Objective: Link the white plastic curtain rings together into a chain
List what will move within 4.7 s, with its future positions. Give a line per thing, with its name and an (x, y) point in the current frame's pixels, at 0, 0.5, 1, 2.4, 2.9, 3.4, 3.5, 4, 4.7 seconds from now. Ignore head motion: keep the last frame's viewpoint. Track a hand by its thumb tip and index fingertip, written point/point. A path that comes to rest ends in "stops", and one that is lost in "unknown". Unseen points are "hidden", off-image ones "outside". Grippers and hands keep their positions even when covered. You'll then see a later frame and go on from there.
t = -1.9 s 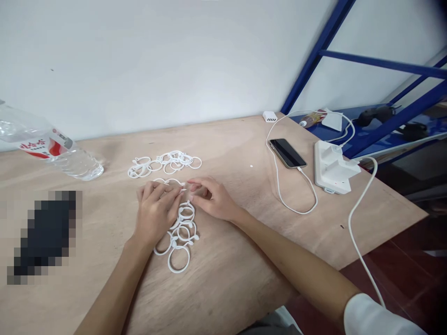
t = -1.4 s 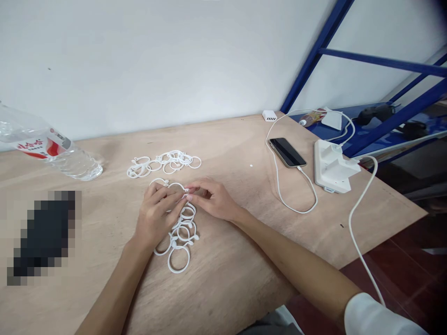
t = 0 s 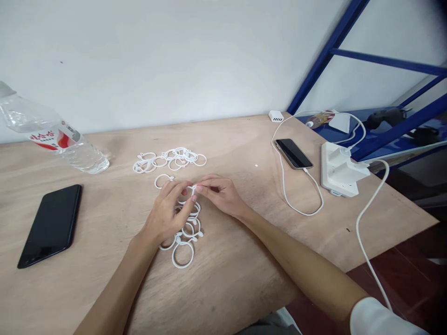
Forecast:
white plastic curtain ring: (163, 182) (163, 182) (163, 182) (179, 188) (184, 195) (187, 196) (186, 196) (181, 207) (186, 204)
left hand: (192, 197)/(193, 185) (190, 196)/(190, 192) (192, 197)/(192, 198) (184, 193)/(179, 177) (191, 194)/(187, 186) (194, 197)/(190, 191) (194, 197)/(191, 190) (183, 182)/(177, 168) (183, 183)/(179, 183)
right hand: (196, 188)/(192, 189) (195, 190)/(192, 189) (195, 192)/(193, 194) (197, 188)/(191, 186) (197, 185)/(190, 185) (198, 184)/(194, 190) (198, 184)/(194, 190) (189, 201)/(189, 204) (193, 190)/(192, 193)

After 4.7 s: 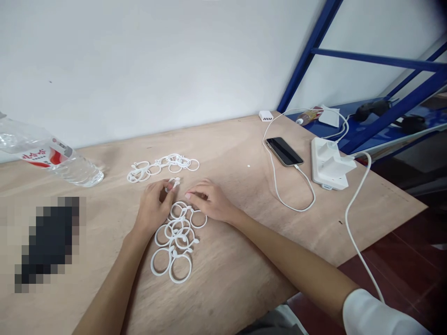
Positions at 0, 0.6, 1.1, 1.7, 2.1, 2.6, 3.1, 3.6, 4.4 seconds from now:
white plastic curtain ring: (172, 184) (176, 198) (179, 202) (179, 208) hidden hidden hidden hidden hidden
white plastic curtain ring: (193, 165) (193, 165) (193, 165) (193, 165) (193, 165) (208, 177) (216, 174) stops
left hand: (176, 189)/(172, 190) (182, 199)/(179, 190) (186, 201)/(185, 195) (177, 181)/(173, 170) (184, 182)/(179, 182) (179, 192)/(178, 194) (177, 187)/(177, 191) (175, 190)/(173, 202) (181, 195)/(179, 193)
right hand: (186, 196)/(184, 199) (191, 191)/(184, 186) (190, 193)/(188, 197) (186, 208)/(183, 213) (189, 200)/(185, 204) (191, 195)/(180, 192) (191, 195)/(187, 182) (194, 190)/(186, 190) (194, 187)/(189, 179)

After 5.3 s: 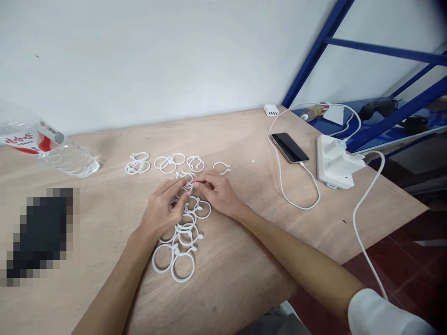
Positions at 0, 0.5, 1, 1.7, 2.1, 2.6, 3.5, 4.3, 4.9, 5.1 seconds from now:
white plastic curtain ring: (184, 178) (184, 178) (184, 178) (183, 178) (175, 175) (180, 178) (187, 182) (183, 195) (185, 194) (196, 212)
white plastic curtain ring: (190, 180) (190, 180) (190, 180) (192, 181) (193, 181) (194, 180) hidden (180, 178) stops
right hand: (194, 183)/(191, 186) (194, 184)/(193, 190) (201, 180)/(194, 182) (199, 185)/(195, 188) (202, 184)/(196, 186) (200, 182)/(190, 178) (197, 192)/(196, 192) (193, 185)/(188, 184) (194, 185)/(190, 188) (191, 199)/(189, 204)

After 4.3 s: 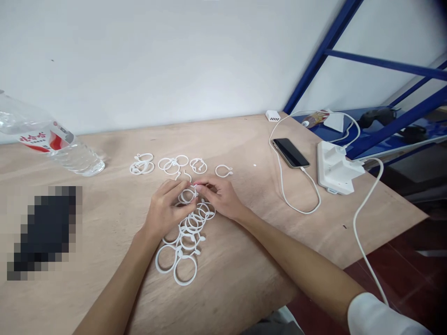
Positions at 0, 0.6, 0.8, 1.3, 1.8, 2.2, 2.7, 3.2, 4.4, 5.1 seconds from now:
white plastic curtain ring: (187, 195) (189, 194) (199, 213) hidden hidden hidden hidden hidden hidden hidden
white plastic curtain ring: (184, 180) (184, 180) (184, 179) (183, 188) (185, 189) (187, 191) (190, 193) (192, 193) (189, 205) (181, 211)
left hand: (193, 197)/(194, 183) (188, 189)/(189, 184) (180, 180)/(181, 176) (191, 189)/(183, 191) (192, 192)/(187, 185) (192, 193)/(186, 185) (195, 194)/(191, 189) (197, 194)/(192, 189) (197, 208)/(200, 201) (200, 175)/(196, 170)
right hand: (196, 186)/(192, 185) (198, 186)/(194, 189) (195, 200)/(192, 205) (198, 190)/(194, 193) (201, 184)/(197, 187) (197, 185)/(192, 181) (198, 185)/(196, 184) (200, 185)/(197, 185) (200, 199)/(199, 199) (201, 195)/(194, 200)

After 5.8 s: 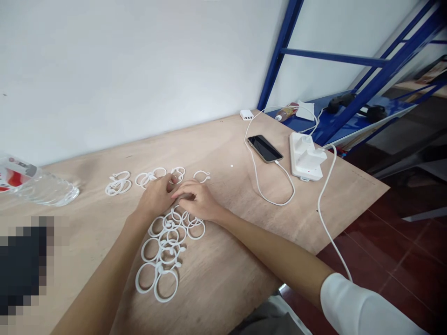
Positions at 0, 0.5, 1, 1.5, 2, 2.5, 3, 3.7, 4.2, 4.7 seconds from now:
white plastic curtain ring: (177, 176) (177, 176) (174, 177) (175, 201) (164, 209) (166, 219) (170, 220) hidden hidden hidden
white plastic curtain ring: (200, 177) (200, 177) (200, 177) (200, 177) (200, 177) (200, 177) (200, 177) (200, 178) (182, 189) (176, 191)
left hand: (176, 191)/(177, 184) (179, 190)/(179, 180) (173, 186)/(176, 183) (173, 212)/(169, 204) (169, 212)/(163, 202) (172, 223)/(166, 213) (173, 221)/(169, 219) (168, 215)/(169, 200) (154, 202)/(159, 201) unknown
right hand: (181, 199)/(171, 201) (181, 199)/(171, 200) (182, 190)/(175, 186) (176, 189)/(175, 190) (171, 203)/(168, 200) (177, 211)/(175, 213) (176, 215)/(178, 217) (195, 189)/(189, 176) (181, 195)/(171, 191) (176, 203)/(165, 201)

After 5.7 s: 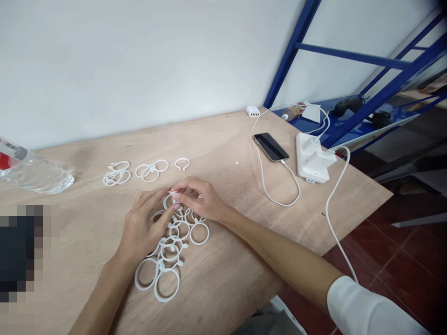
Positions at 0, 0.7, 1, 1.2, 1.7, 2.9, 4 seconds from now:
white plastic curtain ring: (182, 164) (182, 164) (182, 164) (182, 164) (169, 181) (172, 203) (171, 204)
left hand: (176, 205)/(172, 189) (173, 207)/(175, 194) (162, 187)/(166, 179) (175, 169)/(180, 165) (175, 181)/(173, 181) (184, 207)/(167, 187) (178, 211)/(176, 203)
right hand: (173, 195)/(172, 194) (170, 200)/(171, 200) (172, 197)/(172, 199) (175, 200)/(172, 205) (180, 185)/(177, 178) (174, 194)/(174, 197) (181, 206)/(178, 203)

